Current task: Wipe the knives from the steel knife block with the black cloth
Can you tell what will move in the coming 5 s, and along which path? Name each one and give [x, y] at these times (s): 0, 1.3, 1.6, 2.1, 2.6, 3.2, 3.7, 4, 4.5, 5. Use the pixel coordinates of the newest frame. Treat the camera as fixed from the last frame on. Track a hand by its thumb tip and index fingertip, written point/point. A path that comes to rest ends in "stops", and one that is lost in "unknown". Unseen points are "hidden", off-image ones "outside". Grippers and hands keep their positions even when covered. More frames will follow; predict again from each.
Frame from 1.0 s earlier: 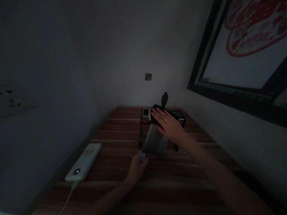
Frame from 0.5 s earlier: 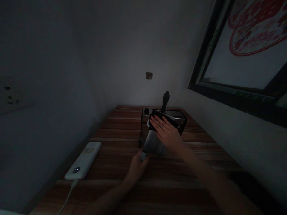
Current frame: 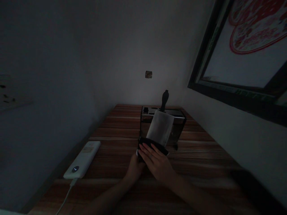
steel cleaver: [157, 134] [155, 138] [156, 135] [156, 135] [157, 135] [158, 134] [159, 128] [156, 138] [157, 136] [156, 138]
black cloth: [152, 148] [160, 125] [160, 114] [160, 117] [152, 148] [152, 148] [157, 138] [160, 130] [162, 114] [161, 126]
left hand: [145, 161]/[147, 151] [149, 154]/[149, 156] [149, 154]/[148, 156] [149, 154]/[149, 155] [145, 160]/[148, 153] [145, 160]/[149, 152] [147, 156]/[149, 154] [149, 154]/[150, 153] stops
right hand: [147, 159]/[139, 151] [155, 135]/[148, 125] [158, 125]/[152, 114] [159, 126]/[151, 118] [148, 160]/[140, 150] [149, 161]/[140, 151] [154, 149]/[145, 141] [158, 139]/[148, 131] [162, 123]/[153, 114] [158, 135]/[150, 127]

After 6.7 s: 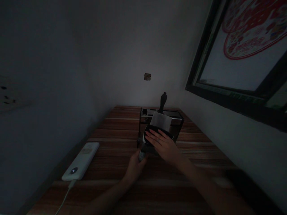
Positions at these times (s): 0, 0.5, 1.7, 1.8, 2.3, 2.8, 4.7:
steel cleaver: [158, 126] [154, 137] [157, 137] [156, 138] [162, 128] [193, 70] hidden
black cloth: [157, 135] [159, 120] [186, 156] [183, 156] [180, 162] stops
left hand: [147, 155]/[148, 155] [147, 154]/[148, 156] [148, 156]/[148, 154] [148, 156]/[148, 154] [147, 148]/[147, 144] [173, 64]/[160, 60] unknown
right hand: [154, 145]/[145, 137] [159, 128]/[150, 121] [194, 146]/[190, 142] [189, 149]/[186, 145] [185, 152]/[179, 147] [188, 153]/[180, 148] [186, 152]/[179, 149]

